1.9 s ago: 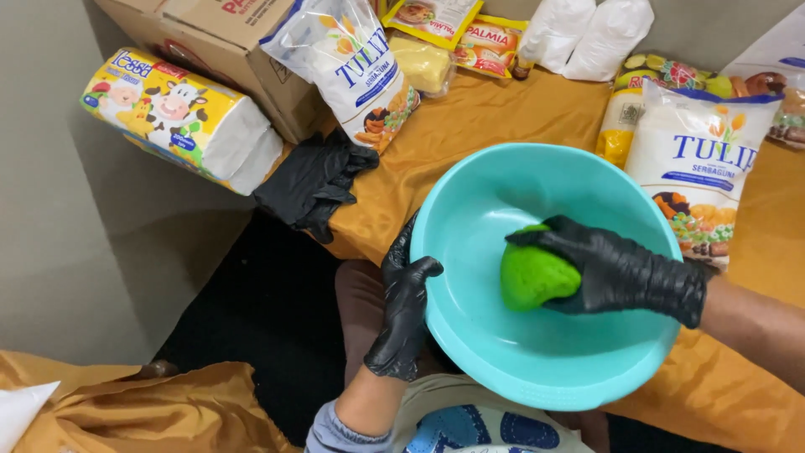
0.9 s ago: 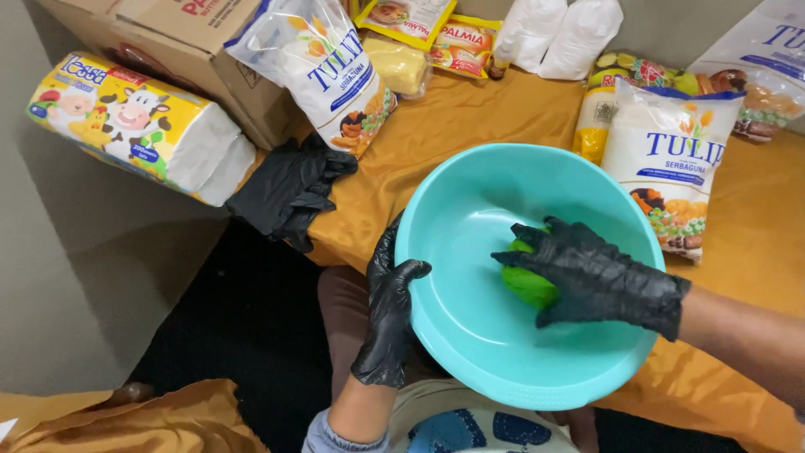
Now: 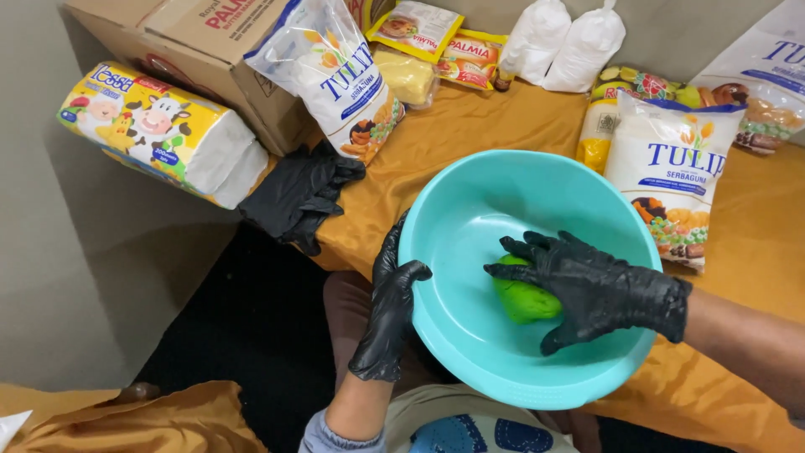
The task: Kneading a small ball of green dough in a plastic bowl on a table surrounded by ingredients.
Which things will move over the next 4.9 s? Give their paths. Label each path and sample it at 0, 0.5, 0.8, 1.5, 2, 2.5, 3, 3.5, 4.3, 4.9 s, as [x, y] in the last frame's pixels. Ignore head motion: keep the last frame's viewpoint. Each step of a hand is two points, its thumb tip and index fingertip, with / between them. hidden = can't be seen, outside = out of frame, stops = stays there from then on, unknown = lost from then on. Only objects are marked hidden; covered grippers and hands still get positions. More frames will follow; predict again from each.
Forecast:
green dough ball: [526, 288] [503, 281] [533, 272] [496, 265] [513, 275] [494, 269] [522, 259] [510, 251] [502, 255] [553, 265]
turquoise plastic bowl: [531, 278] [528, 279] [536, 287] [533, 288] [535, 286] [537, 287] [534, 286] [534, 286] [540, 291] [543, 290]
left hand: [435, 261]/[412, 209] [428, 260]/[405, 212] [429, 276]/[412, 225] [436, 262]/[412, 215] [436, 263]/[416, 219] [437, 259]/[415, 214] [432, 261]/[410, 219] [436, 265]/[412, 219] [443, 263]/[421, 226] [434, 272]/[421, 227]
right hand: [538, 360]/[487, 267] [460, 298]/[464, 255] [565, 295]/[543, 219] [468, 272]/[470, 234] [505, 310]/[487, 234] [463, 268]/[475, 226] [509, 289]/[499, 225] [471, 257]/[481, 218] [460, 283]/[471, 243] [579, 320]/[547, 219]

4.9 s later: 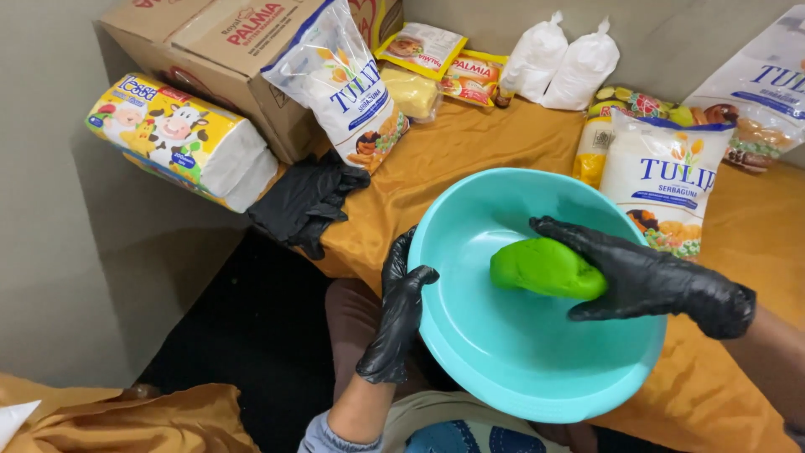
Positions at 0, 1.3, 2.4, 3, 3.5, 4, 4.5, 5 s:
green dough ball: [546, 268] [470, 263] [503, 283] [524, 285] [526, 287] [527, 286] [536, 246] [521, 254]
left hand: [433, 274]/[422, 232] [437, 260]/[420, 226] [437, 254]/[418, 222] [439, 259]/[410, 209] [523, 233]/[507, 223] [516, 259]/[482, 233] [527, 231]/[493, 204] [511, 268]/[490, 250]
right hand: [572, 322]/[540, 224] [435, 292]/[443, 244] [456, 289]/[464, 272] [542, 293]/[537, 284] [539, 287]/[537, 280] [549, 282]/[537, 255] [543, 243]/[562, 211] [554, 280]/[549, 243]

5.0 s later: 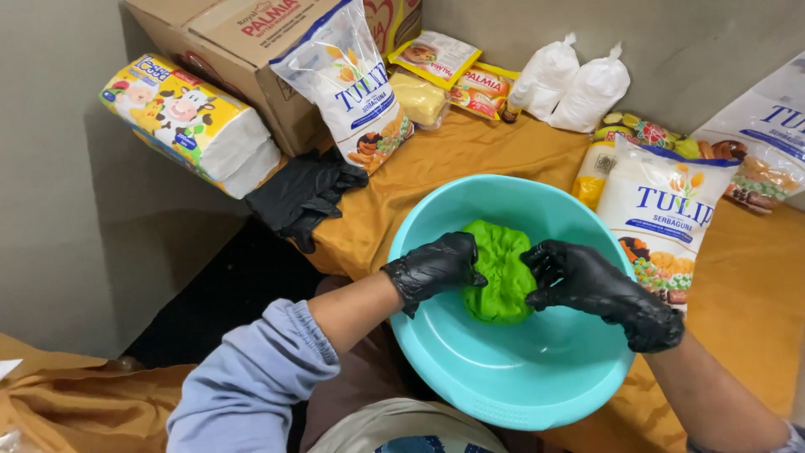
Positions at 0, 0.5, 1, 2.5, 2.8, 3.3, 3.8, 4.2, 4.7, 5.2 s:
green dough ball: [499, 271] [492, 282] [496, 269] [496, 273] [497, 270] [495, 264] [499, 254] [496, 258] [494, 262] [502, 254]
left hand: [486, 284]/[469, 264] [498, 279]/[485, 254] [480, 308]/[473, 275] [511, 298]/[508, 226] [482, 318]/[496, 277] [491, 309]/[494, 277] [497, 295]/[495, 256] [493, 275]/[483, 242] [497, 266]/[487, 243] [504, 261]/[490, 241]
right hand: [528, 301]/[529, 263] [497, 304]/[488, 241] [505, 317]/[494, 289] [516, 293]/[499, 236] [521, 323]/[509, 278] [495, 315]/[495, 272] [506, 298]/[520, 238] [509, 295]/[507, 260] [495, 306]/[503, 251] [513, 282]/[508, 241]

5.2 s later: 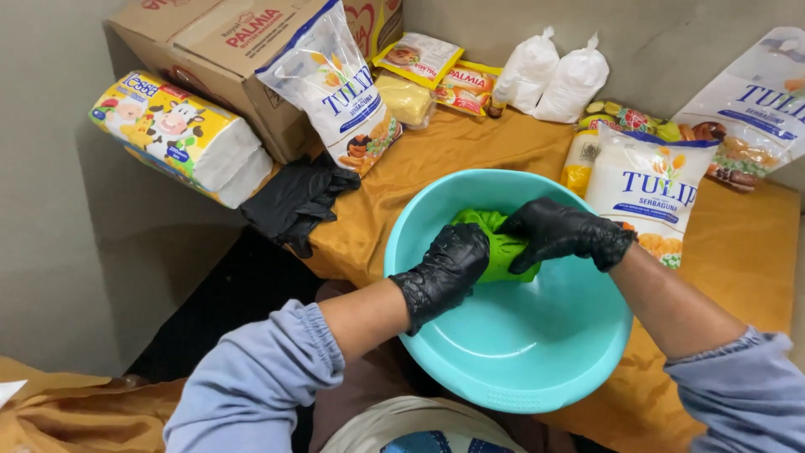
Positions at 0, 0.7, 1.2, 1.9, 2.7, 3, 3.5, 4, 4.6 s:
green dough ball: [497, 247] [495, 237] [479, 236] [495, 240] [495, 248] [486, 244] [492, 250] [493, 255] [483, 240]
left hand: [499, 253]/[484, 235] [483, 257]/[488, 207] [488, 234]/[486, 166] [488, 230]/[478, 210] [480, 250]/[466, 216] [468, 259]/[465, 219] [468, 279]/[464, 252] [474, 267]/[478, 228] [470, 253]/[451, 207]
right hand: [509, 273]/[502, 234] [510, 269]/[496, 217] [507, 270]/[495, 216] [495, 251]/[494, 210] [510, 265]/[492, 218] [496, 297]/[485, 214] [509, 277]/[493, 222] [499, 330]/[500, 236] [499, 260]/[495, 206]

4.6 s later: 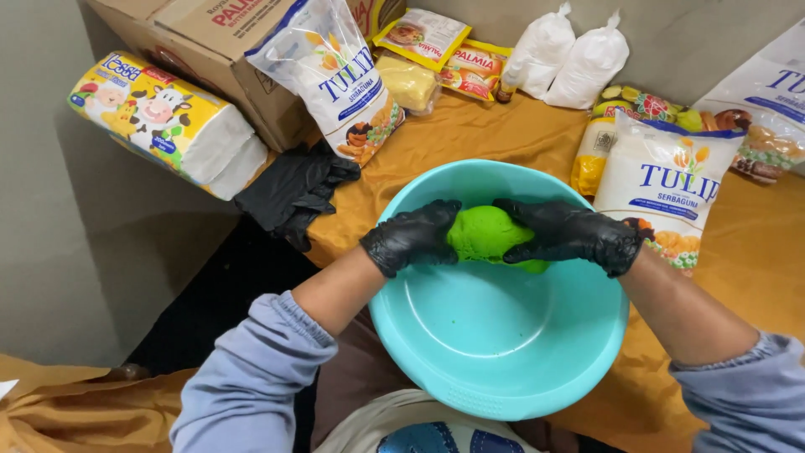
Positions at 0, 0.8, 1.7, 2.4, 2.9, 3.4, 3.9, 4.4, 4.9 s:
green dough ball: [491, 237] [484, 247] [527, 242] [503, 281] [492, 280] [491, 270] [505, 258] [491, 238] [492, 238]
left hand: [477, 251]/[456, 200] [453, 266]/[468, 237] [508, 308]/[501, 213] [508, 309]/[517, 245] [516, 278]/[483, 271] [484, 273]/[476, 221] [513, 264]/[490, 233] [475, 238]/[455, 229] [473, 183]/[481, 202]
right hand: [507, 258]/[503, 199] [522, 263]/[512, 215] [544, 262]/[538, 168] [499, 293]/[495, 240] [514, 266]/[520, 224] [494, 308]/[489, 233] [523, 225]/[524, 188] [473, 268]/[486, 207] [470, 252]/[471, 214]

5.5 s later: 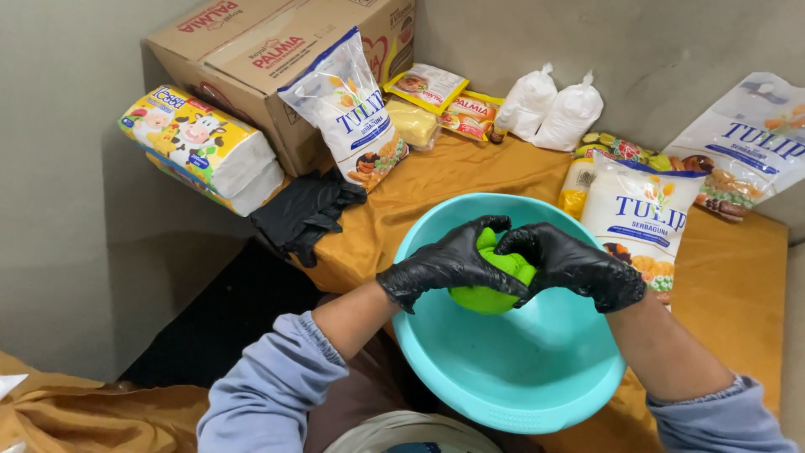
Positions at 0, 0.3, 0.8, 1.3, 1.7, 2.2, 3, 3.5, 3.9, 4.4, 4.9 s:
green dough ball: [492, 272] [491, 283] [492, 283] [510, 256] [506, 277] [525, 234] [517, 256] [514, 267] [512, 267] [494, 277] [491, 265]
left hand: [517, 292]/[506, 218] [515, 301]/[496, 212] [519, 224]/[487, 187] [527, 289]/[508, 218] [490, 310]/[503, 234] [540, 240]/[499, 185] [496, 292]/[508, 224] [497, 291]/[503, 230] [502, 274]/[498, 251] [470, 230]/[482, 206] [415, 254]/[450, 216]
right hand: [511, 303]/[490, 257] [506, 304]/[494, 256] [493, 314]/[489, 229] [517, 264]/[527, 222] [494, 329]/[502, 230] [532, 224]/[542, 199] [525, 272]/[534, 228] [522, 275]/[514, 245] [516, 254]/[509, 226] [471, 285]/[462, 247] [471, 276]/[476, 229]

